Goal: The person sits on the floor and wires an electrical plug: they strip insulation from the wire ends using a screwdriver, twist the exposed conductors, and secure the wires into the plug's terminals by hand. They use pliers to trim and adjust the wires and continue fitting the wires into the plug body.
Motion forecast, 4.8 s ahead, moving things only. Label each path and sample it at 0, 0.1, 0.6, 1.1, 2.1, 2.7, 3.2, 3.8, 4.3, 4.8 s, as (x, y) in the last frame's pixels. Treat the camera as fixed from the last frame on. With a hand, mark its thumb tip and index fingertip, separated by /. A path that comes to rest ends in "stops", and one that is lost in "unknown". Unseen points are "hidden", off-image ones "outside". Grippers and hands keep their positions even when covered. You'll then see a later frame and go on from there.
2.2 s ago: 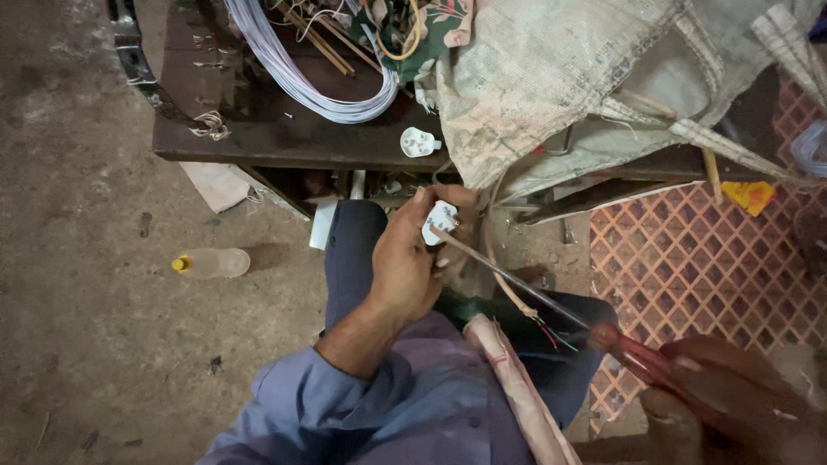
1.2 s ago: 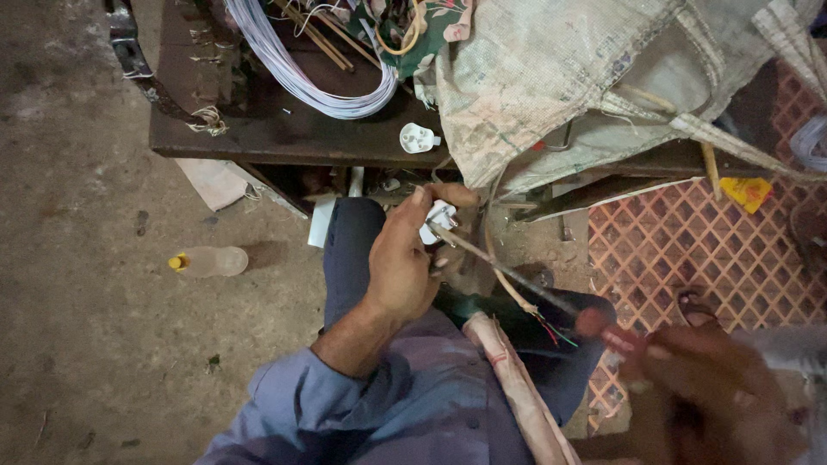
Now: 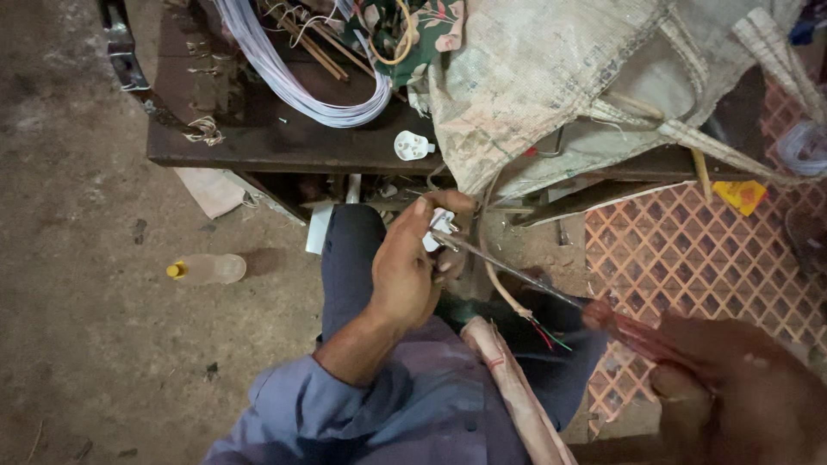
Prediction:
white plug base with pins: (439, 229) (438, 227) (433, 227) (430, 225) (396, 214) (401, 214) (424, 208) (438, 198) (425, 201) (444, 190)
red-handled screwdriver: (588, 310) (576, 322) (571, 320) (573, 303) (599, 101) (522, 97) (480, 95) stops
left hand: (422, 201)/(466, 206) (416, 203)/(461, 206) (414, 202)/(455, 204) (409, 201)/(454, 202) (371, 188)/(414, 190) (384, 199)/(427, 182) (393, 180)/(446, 173) (311, 186)/(419, 156) (307, 195)/(406, 150) (242, 126)/(312, 107)
right hand: (629, 390)/(615, 340) (626, 397)/(613, 348) (627, 410)/(642, 368) (599, 393)/(595, 321) (645, 107)/(646, 109) (478, 127)/(473, 94) (477, 271)/(496, 225) (454, 207)/(454, 194) (433, 214)/(431, 199) (461, 200)/(457, 186)

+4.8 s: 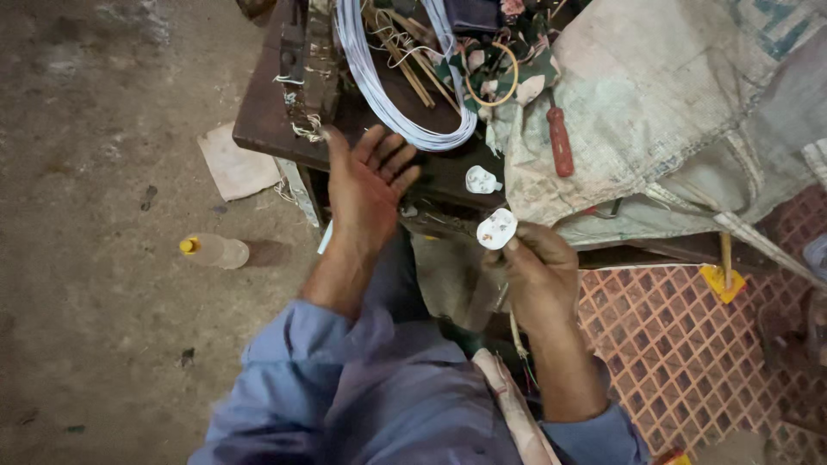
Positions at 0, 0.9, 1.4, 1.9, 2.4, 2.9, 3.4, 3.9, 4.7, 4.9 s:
white plug base with pins: (496, 229) (515, 253) (484, 253) (486, 296) (492, 303) (475, 297) (468, 296) (469, 299) (476, 303) (478, 305)
beige cable with colored wire ends: (514, 329) (514, 329) (514, 329) (511, 310) (534, 296) (578, 274) (567, 269) (551, 277) (549, 284) (550, 285)
left hand: (323, 128)/(385, 124) (337, 118)/(376, 135) (488, 281)/(491, 235) (486, 328)/(496, 275) (493, 331)/(503, 281) (477, 327)/(484, 272) (470, 327)/(478, 271) (473, 333)/(481, 273) (479, 335)/(489, 275) (480, 336)/(489, 279)
right hand: (511, 241)/(510, 227) (535, 270)/(535, 249) (537, 287)/(543, 266) (533, 383)/(517, 366) (531, 351)/(533, 339) (554, 306)/(560, 294) (528, 310)/(532, 298) (527, 317)/(534, 311) (517, 326)/(525, 315) (519, 330)/(525, 316)

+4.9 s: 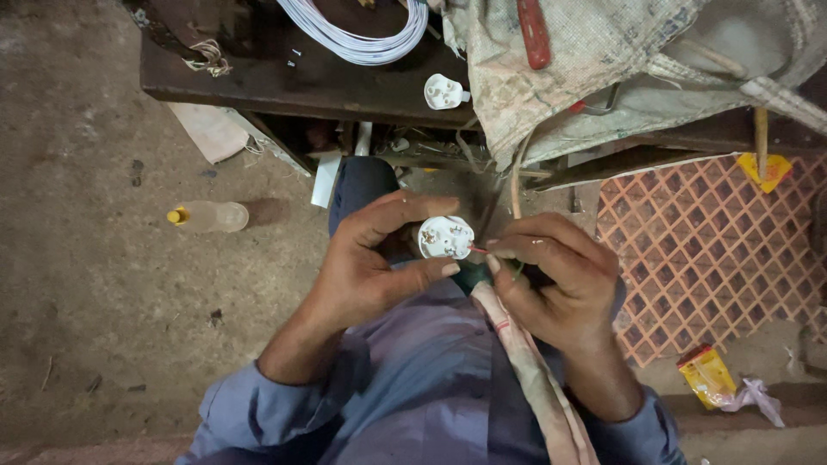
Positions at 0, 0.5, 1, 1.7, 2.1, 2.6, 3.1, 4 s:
white plug base with pins: (446, 238) (445, 240) (449, 244) (448, 252) (451, 253) (455, 251) (456, 255) (458, 260)
beige cable with colored wire ends: (516, 204) (515, 202) (521, 210) (521, 214) (526, 218) (536, 225) (521, 225) (523, 215)
left hand: (451, 271)/(455, 207) (449, 275)/(455, 212) (444, 274)/(458, 213) (438, 280)/(456, 224) (439, 273)/(460, 224) (442, 280)/(457, 222) (447, 290)/(460, 230) (450, 297)/(462, 232)
right hand: (496, 259)/(500, 243) (493, 261)/(494, 241) (487, 269)/(491, 252) (493, 282)/(485, 263) (487, 281)/(489, 263) (487, 278)/(492, 267) (487, 274)/(496, 263) (502, 277)/(492, 254)

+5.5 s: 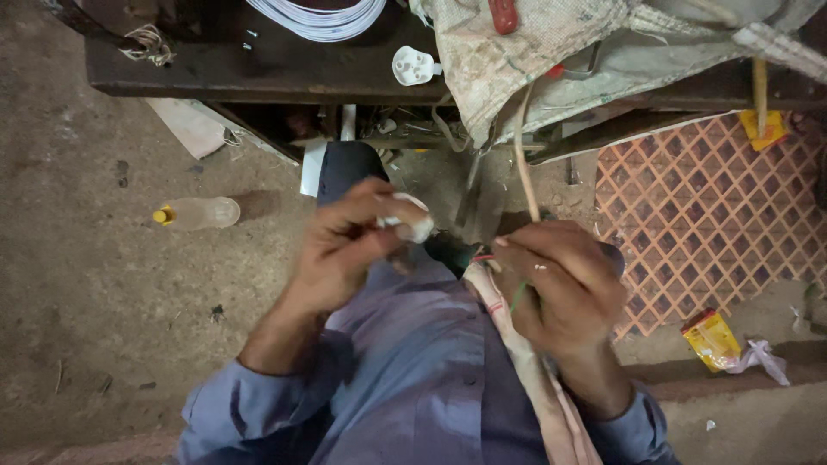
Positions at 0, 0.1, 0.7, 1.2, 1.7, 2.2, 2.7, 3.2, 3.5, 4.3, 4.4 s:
white plug base with pins: (410, 217) (422, 235) (446, 247) (448, 249) (448, 244) (442, 233) (441, 221) (439, 231) stops
beige cable with colored wire ends: (530, 199) (527, 200) (511, 207) (498, 210) (492, 210) (491, 205) (504, 197) (514, 197) (512, 199) (505, 200) (503, 199)
left hand: (413, 238)/(424, 211) (430, 256)/(442, 222) (466, 288)/(465, 261) (463, 300)/(474, 259) (468, 290)/(466, 270) (465, 280)/(459, 264) (461, 268)/(464, 221) (433, 265)/(440, 198) (422, 254)/(434, 191) (428, 255)/(432, 190) (431, 256)/(433, 192)
right hand: (501, 256)/(504, 241) (497, 262)/(499, 243) (473, 272)/(486, 255) (476, 280)/(486, 264) (476, 280)/(484, 265) (475, 271)/(486, 257) (492, 257)/(503, 242) (512, 249)/(511, 238) (514, 252)/(514, 250) (503, 254)/(507, 255) (505, 250)/(510, 249)

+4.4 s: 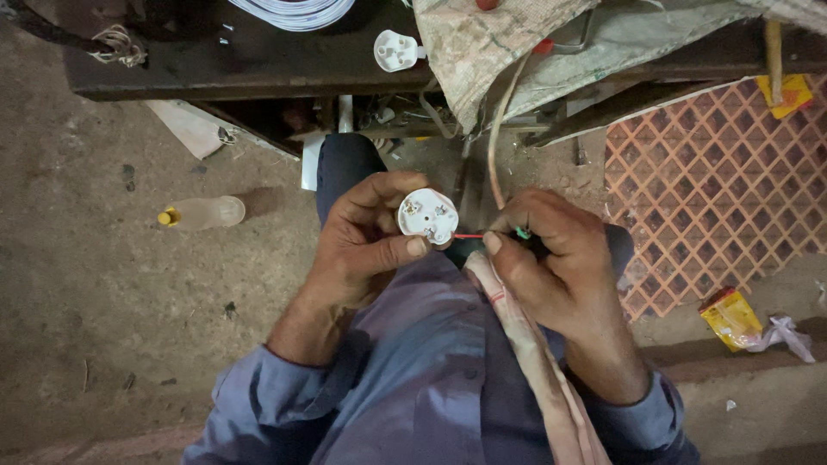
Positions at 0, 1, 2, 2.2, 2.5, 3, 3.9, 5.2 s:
white plug base with pins: (428, 217) (433, 214) (437, 217) (439, 218) (436, 219) (435, 216) (435, 221) (439, 236)
beige cable with colored wire ends: (495, 186) (484, 181) (537, 193) (531, 192) (514, 193) (516, 188) (503, 190) (481, 189)
left hand: (424, 248)/(422, 182) (436, 247)/(424, 184) (431, 246)/(435, 184) (433, 248)/(436, 185) (431, 251)/(434, 187) (431, 246)/(431, 183) (429, 252)/(437, 190) (433, 268)/(440, 208)
right hand: (499, 238)/(504, 238) (483, 231)/(494, 226) (478, 253)/(478, 247) (480, 240)/(482, 245) (474, 240)/(481, 251) (473, 236)/(477, 246) (471, 240)/(475, 246) (470, 264)/(471, 258)

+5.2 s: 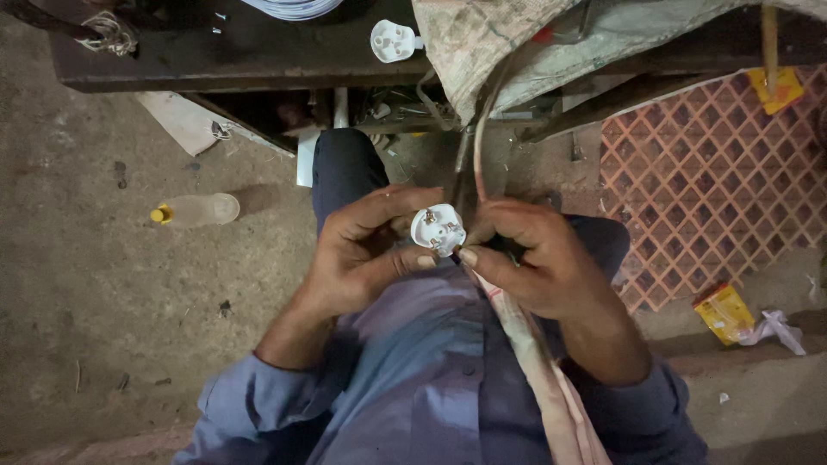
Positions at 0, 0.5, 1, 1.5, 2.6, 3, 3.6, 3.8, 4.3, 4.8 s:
white plug base with pins: (438, 229) (438, 221) (442, 220) (447, 220) (446, 222) (451, 229) (446, 226) (438, 219) (448, 223) (460, 224)
beige cable with colored wire ends: (479, 181) (487, 181) (488, 175) (494, 177) (524, 170) (514, 182) (512, 180) (504, 174) (494, 177) (487, 177)
left hand: (431, 261)/(438, 200) (433, 255)/(430, 194) (433, 251)/(431, 190) (443, 253)/(433, 192) (442, 257)/(428, 200) (448, 265)/(432, 212) (443, 259)/(430, 209) (435, 254)/(422, 200) (445, 253)/(435, 201) (455, 256)/(438, 186)
right hand: (469, 257)/(470, 251) (464, 245)/(473, 233) (473, 243)/(483, 234) (483, 234)/(489, 235) (480, 242)/(488, 232) (486, 241)/(496, 241) (473, 245)/(483, 235) (461, 254)/(475, 227) (474, 245)/(486, 234) (482, 239)/(517, 219)

